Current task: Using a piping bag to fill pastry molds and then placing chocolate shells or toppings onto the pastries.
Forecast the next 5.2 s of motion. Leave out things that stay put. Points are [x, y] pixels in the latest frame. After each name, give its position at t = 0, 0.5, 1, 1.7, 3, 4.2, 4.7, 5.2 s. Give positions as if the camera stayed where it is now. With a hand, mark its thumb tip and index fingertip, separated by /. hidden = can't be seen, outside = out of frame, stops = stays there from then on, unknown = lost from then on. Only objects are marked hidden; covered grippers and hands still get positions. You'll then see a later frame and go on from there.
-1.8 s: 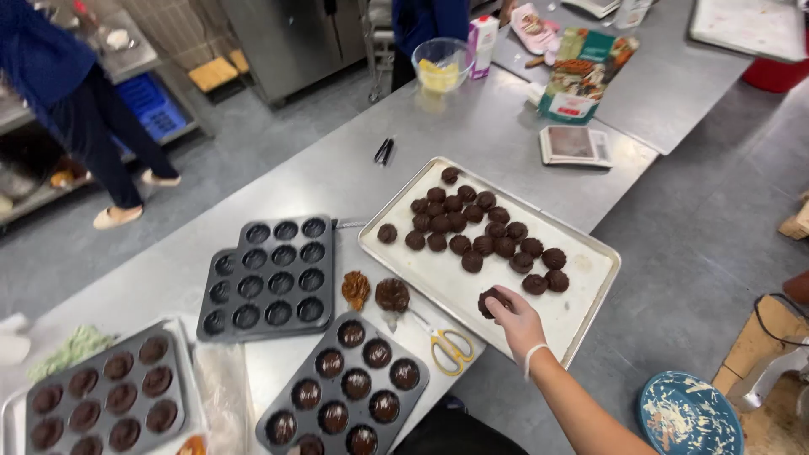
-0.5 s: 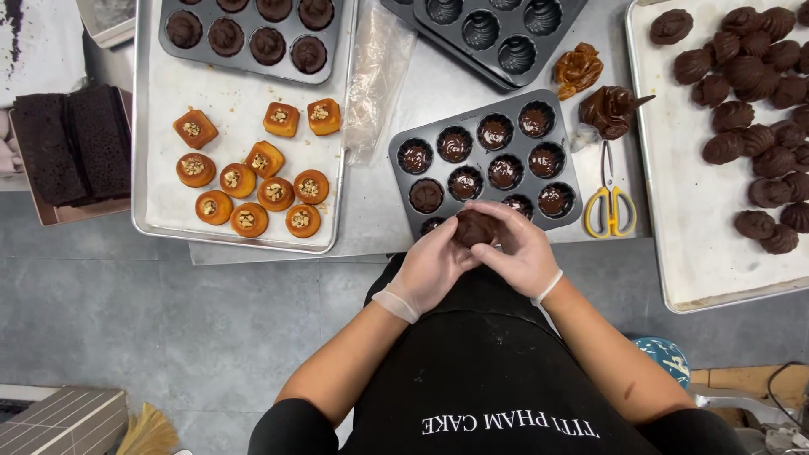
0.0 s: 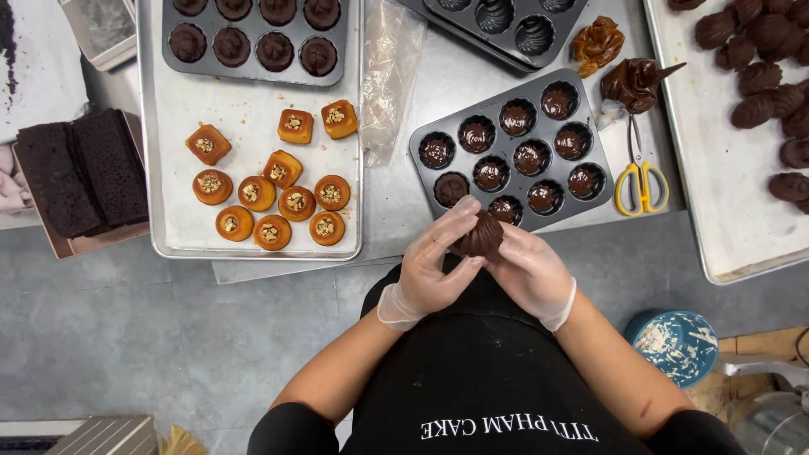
shell-shaped chocolate madeleine: [479, 236] [457, 241] [452, 216] [484, 194] [478, 167] [478, 161] stops
shell-shaped chocolate madeleine: [805, 198] [805, 198] [805, 198] [805, 198] [805, 198] [805, 198] [785, 196] outside
left hand: [478, 253]/[474, 215] [455, 261]/[453, 217] [443, 219]/[447, 203] [458, 203]/[466, 192] [409, 221]/[413, 213] [458, 195]/[453, 172] [479, 182]/[479, 147] [480, 179]/[481, 147]
right hand: [504, 239]/[475, 223] [484, 247]/[451, 222] [450, 242]/[468, 206] [490, 205]/[497, 187] [468, 178]/[495, 167] [764, 211]/[803, 191] [742, 210]/[783, 198] [788, 211]/outside

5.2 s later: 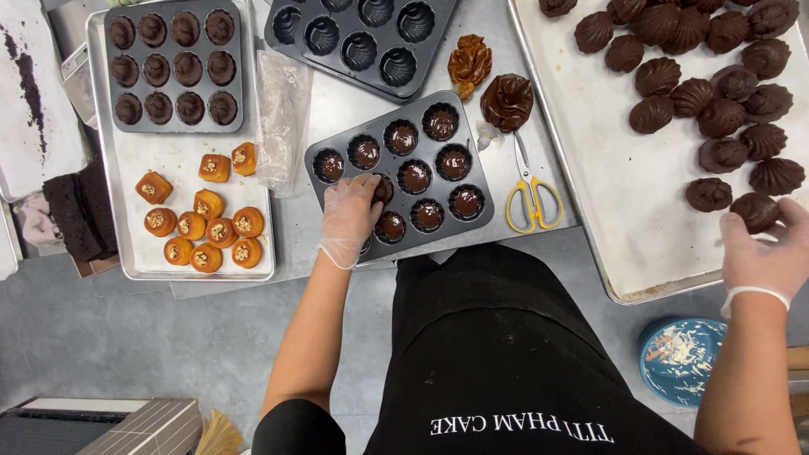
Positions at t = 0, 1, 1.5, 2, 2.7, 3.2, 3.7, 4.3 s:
shell-shaped chocolate madeleine: [755, 212] [360, 233] [345, 279] [363, 233] [373, 224] [378, 223] [366, 228] [366, 228]
shell-shaped chocolate madeleine: [708, 195] [708, 195] [708, 195] [708, 195] [708, 195] [708, 195] [708, 195] [670, 199]
left hand: [381, 206]/[376, 176] [363, 225]/[398, 213] [352, 276]/[381, 271] [330, 265]/[354, 263] [318, 257]/[342, 256] [322, 256]/[345, 255] [333, 259]/[354, 259] [381, 256]/[400, 252]
right hand: [725, 224]/[775, 209] [386, 260]/[401, 216] [380, 295]/[393, 267] [388, 248]/[406, 226] [391, 234]/[411, 214] [391, 234]/[414, 214] [471, 245]/[484, 242] [645, 201]/[690, 188]

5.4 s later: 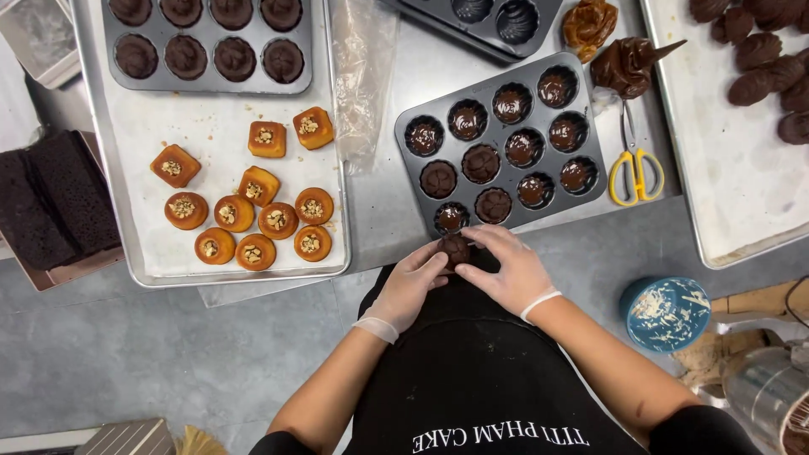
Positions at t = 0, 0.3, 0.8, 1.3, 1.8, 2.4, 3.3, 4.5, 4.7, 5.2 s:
shell-shaped chocolate madeleine: [454, 250] [449, 248] [451, 224] [446, 219] [446, 219] [445, 217] [442, 215] stops
left hand: [443, 255]/[453, 242] [439, 254]/[450, 242] [418, 244]/[421, 236] [412, 252]/[414, 244] [411, 251]/[413, 244] [416, 251]/[418, 242] [417, 253]/[417, 242] [462, 223]/[466, 213] [505, 219]/[506, 209] [594, 219]/[596, 209]
right hand: [460, 274]/[465, 232] [449, 268]/[463, 237] [448, 239]/[465, 215] [442, 233]/[461, 208] [441, 232]/[461, 208] [438, 232]/[461, 208] [444, 227]/[449, 206] [770, 165]/outside [768, 156]/outside [764, 198]/[790, 153]

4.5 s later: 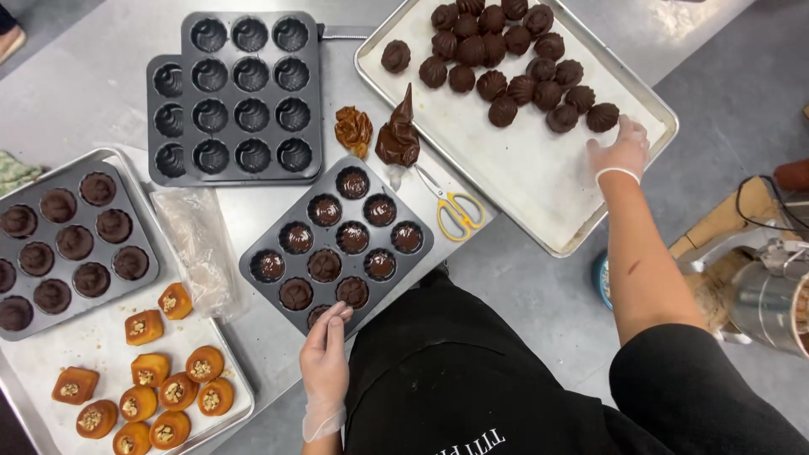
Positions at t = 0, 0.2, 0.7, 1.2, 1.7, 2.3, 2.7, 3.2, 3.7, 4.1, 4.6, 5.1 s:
shell-shaped chocolate madeleine: [602, 118] [606, 121] [558, 172] [416, 275] [367, 326] [353, 332] [380, 285] [378, 259] [378, 258] [370, 264] [361, 270] [361, 270]
shell-shaped chocolate madeleine: [561, 118] [561, 118] [561, 118] [561, 118] [561, 118] [561, 118] [561, 118] [561, 118] [561, 118] [561, 118] [561, 118] [544, 128]
left hand: [336, 319]/[342, 306] [368, 300]/[371, 288] [431, 271]/[439, 257] [393, 278]/[422, 261] [347, 324]/[368, 308] [336, 329]/[361, 320] [295, 336]/[319, 325] [276, 341]/[298, 331] [276, 339]/[297, 328] [281, 336]/[301, 325] [312, 314]/[330, 302] [351, 289]/[366, 277]
right hand: [590, 143]/[621, 119] [588, 135]/[621, 104] [552, 194]/[552, 151] [431, 303]/[414, 244] [386, 341]/[375, 300] [373, 346]/[369, 307] [397, 290]/[395, 266] [386, 267]/[395, 240] [385, 265]/[396, 239] [382, 273]/[394, 241] [522, 177]/[535, 167] [525, 144]/[554, 121]

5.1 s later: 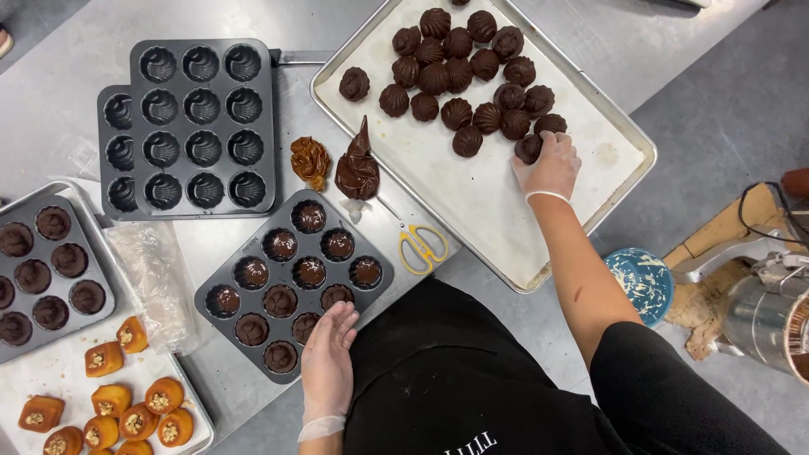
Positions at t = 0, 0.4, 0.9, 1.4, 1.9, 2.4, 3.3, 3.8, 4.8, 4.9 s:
shell-shaped chocolate madeleine: [530, 148] [524, 188] [373, 315] [321, 328] [319, 333] [334, 331] [373, 283] [356, 273] stops
left hand: [325, 319]/[343, 305] [343, 312]/[362, 299] [356, 312]/[384, 296] [338, 328]/[335, 294] [332, 339]/[330, 301] [349, 336]/[351, 303] [253, 337]/[265, 320] [241, 353]/[253, 335] [247, 350]/[258, 333] [247, 351]/[256, 333]
right hand: [513, 162]/[543, 138] [542, 189]/[509, 178] [405, 329]/[384, 284] [367, 330]/[360, 295] [381, 313]/[358, 297] [383, 326]/[375, 300] [394, 281]/[402, 256] [374, 272]/[385, 243] [371, 280]/[373, 256] [380, 265]/[385, 242]

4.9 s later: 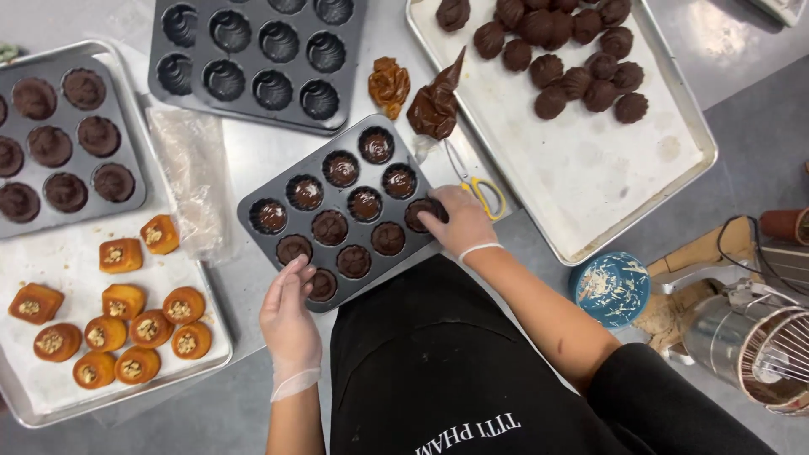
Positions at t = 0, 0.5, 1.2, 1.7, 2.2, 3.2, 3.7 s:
shell-shaped chocolate madeleine: [550, 102] [546, 103] [442, 227] [414, 226] [431, 229] [421, 230] [422, 167]
left hand: [291, 277]/[299, 260] [320, 273]/[326, 258] [410, 229]/[425, 205] [389, 239]/[398, 209] [416, 259]/[400, 222] [397, 262]/[391, 235] [353, 265]/[351, 247]
right hand: [431, 211]/[439, 189] [523, 112]/[566, 93] [462, 226]/[437, 202] [427, 240]/[426, 202] [450, 220]/[416, 220] [442, 219]/[425, 214] [416, 174]/[433, 154]

